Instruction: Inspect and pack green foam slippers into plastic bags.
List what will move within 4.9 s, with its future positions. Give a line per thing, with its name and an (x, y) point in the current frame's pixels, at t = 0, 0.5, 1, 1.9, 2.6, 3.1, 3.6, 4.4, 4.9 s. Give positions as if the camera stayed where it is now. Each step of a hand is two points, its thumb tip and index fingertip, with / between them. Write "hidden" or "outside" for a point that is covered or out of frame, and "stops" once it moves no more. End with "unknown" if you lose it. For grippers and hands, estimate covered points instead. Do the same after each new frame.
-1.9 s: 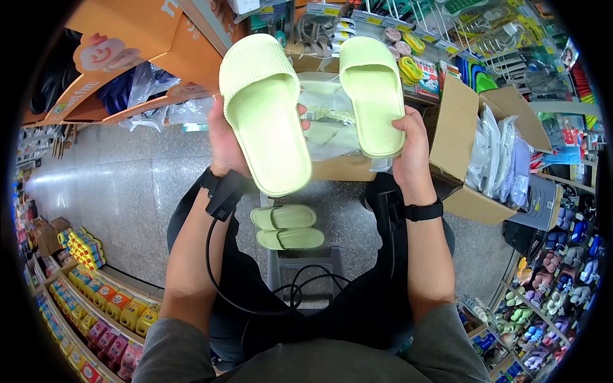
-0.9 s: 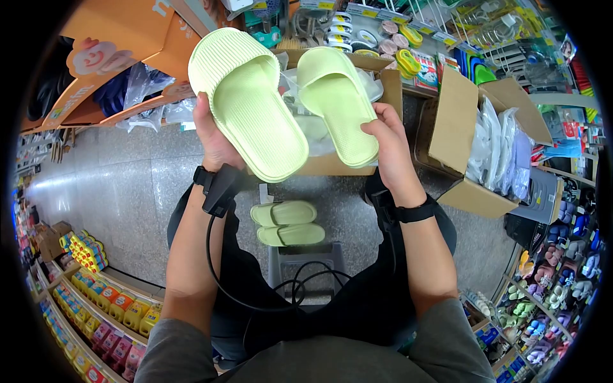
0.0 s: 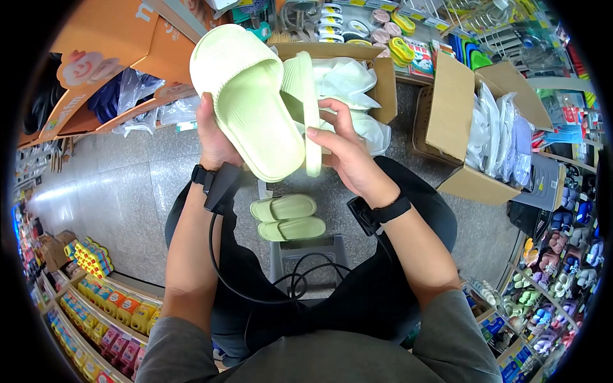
green foam slipper: (249, 103) (243, 102) (241, 103) (252, 107) (253, 107) (239, 101) (242, 99) (313, 170) (329, 169)
green foam slipper: (305, 113) (312, 113) (318, 116) (324, 114) (316, 113) (313, 123) (314, 113) (299, 79) (285, 108)
left hand: (201, 94)/(244, 73) (189, 88)/(239, 63) (190, 87)/(243, 59) (197, 98)/(277, 78) (197, 95)/(271, 76) (187, 90)/(253, 70) (289, 130)/(278, 88) (321, 171)/(304, 109) (323, 167)/(311, 117)
right hand: (310, 131)/(319, 106) (327, 117)/(321, 102) (322, 127)/(325, 111) (318, 137)/(340, 107) (307, 132)/(333, 109) (322, 117)/(316, 122) (333, 114)/(314, 115) (322, 123)/(314, 110) (328, 124)/(314, 125)

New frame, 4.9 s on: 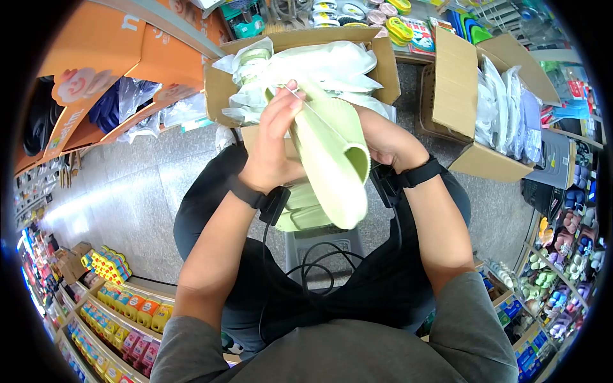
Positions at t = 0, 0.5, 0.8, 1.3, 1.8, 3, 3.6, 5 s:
green foam slipper: (330, 153) (260, 93) (244, 79) (250, 69) (254, 71) (255, 71) (263, 81) (233, 81)
green foam slipper: (280, 96) (294, 111) (303, 120) (290, 121) (290, 119) (286, 124) (291, 135) (270, 128)
left hand: (325, 152)/(305, 101) (307, 139)/(296, 101) (247, 96)/(268, 70) (216, 83)/(258, 68) (221, 74)/(254, 64) (226, 77)/(257, 66) (226, 79)/(260, 63) (187, 84)/(226, 60)
right hand: (326, 107)/(313, 110) (320, 113)/(312, 103) (311, 117)/(329, 78) (300, 129)/(310, 112) (299, 131)/(315, 105) (300, 126)/(311, 98) (322, 111)/(320, 110) (318, 105)/(299, 114)

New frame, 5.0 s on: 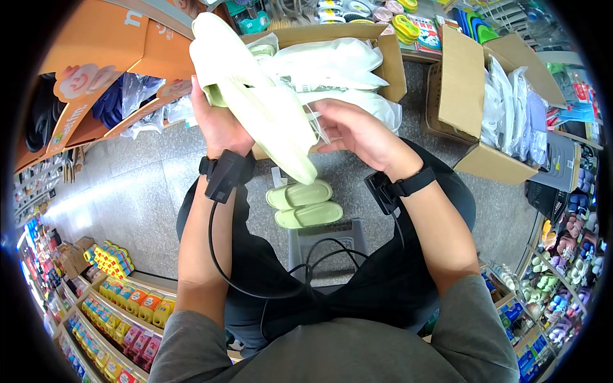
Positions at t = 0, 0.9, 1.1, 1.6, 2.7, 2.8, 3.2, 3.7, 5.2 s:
green foam slipper: (238, 77) (286, 77) (276, 72) (277, 75) (336, 210) (331, 211) (309, 184) (307, 160) hidden
green foam slipper: (274, 124) (297, 135) (292, 131) (294, 133) (300, 188) (301, 189) (293, 171) (277, 169) hidden
bagged pair of green slippers: (364, 104) (364, 104) (364, 104) (364, 104) (364, 104) (364, 104) (364, 104) (364, 104) (265, 103)
left hand: (190, 80)/(230, 55) (266, 74)/(289, 69) (248, 67)/(276, 63) (243, 69)/(276, 62) (260, 122)/(255, 110) (268, 135)/(263, 121) (233, 135)/(229, 125) (226, 129)/(227, 120) (291, 110)/(287, 83)
right hand: (323, 102)/(304, 110) (332, 94)/(330, 88) (333, 93)/(329, 93) (345, 82)/(337, 77) (320, 208)/(316, 177) (320, 210)/(316, 182) (303, 183)/(299, 166) (287, 175)/(283, 169) (323, 82)/(309, 82)

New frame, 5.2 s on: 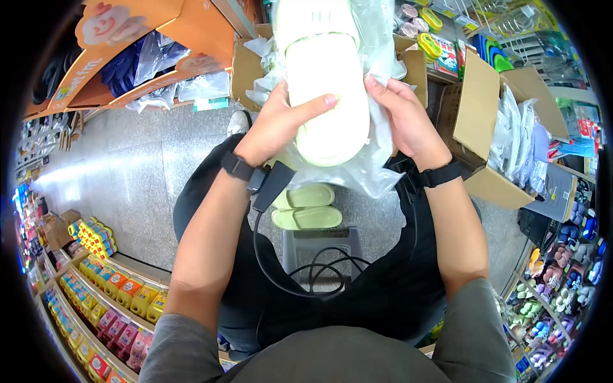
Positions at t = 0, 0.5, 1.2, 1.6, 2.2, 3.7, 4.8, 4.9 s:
bagged pair of green slippers: (328, 81) (337, 81) (342, 93) (350, 98) (347, 97) (217, 54) (316, 179) (312, 178)
left hand: (336, 99)/(329, 74) (349, 113)/(336, 80) (353, 119)/(344, 83) (359, 125)/(345, 91) (355, 118)/(341, 90) (230, 55)/(218, 49) (281, 179)/(292, 161) (277, 177)/(287, 159)
right hand: (370, 79)/(351, 77) (382, 60)/(376, 44) (376, 61)/(364, 62) (387, 62)/(376, 63) (385, 64)/(373, 63) (356, 86)/(357, 76) (356, 105)/(357, 79) (353, 101)/(356, 82)

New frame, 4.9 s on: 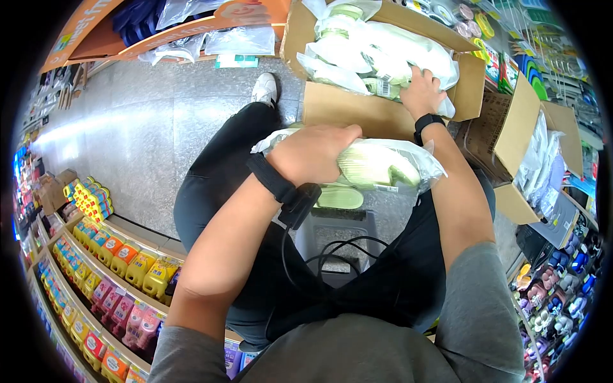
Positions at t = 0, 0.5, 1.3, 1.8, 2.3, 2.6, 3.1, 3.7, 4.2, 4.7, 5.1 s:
bagged pair of green slippers: (354, 161) (378, 132) (400, 53) (413, 53) (414, 57) (411, 59) (410, 59) (414, 61) stops
bagged pair of green slippers: (414, 56) (446, 56) (473, 78) (482, 80) (476, 81) (471, 81) (469, 80) stops
left hand: (337, 162)/(351, 144) (344, 145)/(358, 114) (400, 54)/(387, 39) (405, 47)/(403, 36) (405, 50)/(402, 37) (405, 53)/(402, 43) (407, 53)/(401, 42) (420, 60)/(410, 44) (424, 62)/(415, 49) stops
right hand: (408, 90)/(414, 71) (449, 80)/(453, 64) (490, 95)/(476, 75) (500, 92)/(484, 73) (493, 91)/(479, 75) (486, 91)/(475, 75) (483, 88)/(473, 69) (480, 90)/(475, 69) (479, 92)/(473, 71) (472, 89)/(469, 70) (469, 90)/(469, 71)

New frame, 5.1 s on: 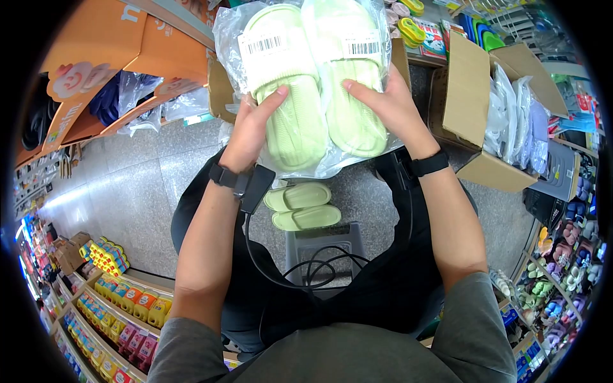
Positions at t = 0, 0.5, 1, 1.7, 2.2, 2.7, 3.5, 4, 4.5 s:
left hand: (284, 87)/(284, 74) (289, 88)/(290, 77) (290, 90)/(290, 78) (286, 90)/(286, 78) (291, 91)/(290, 81) (294, 92)/(291, 79) (297, 94)/(295, 79) stops

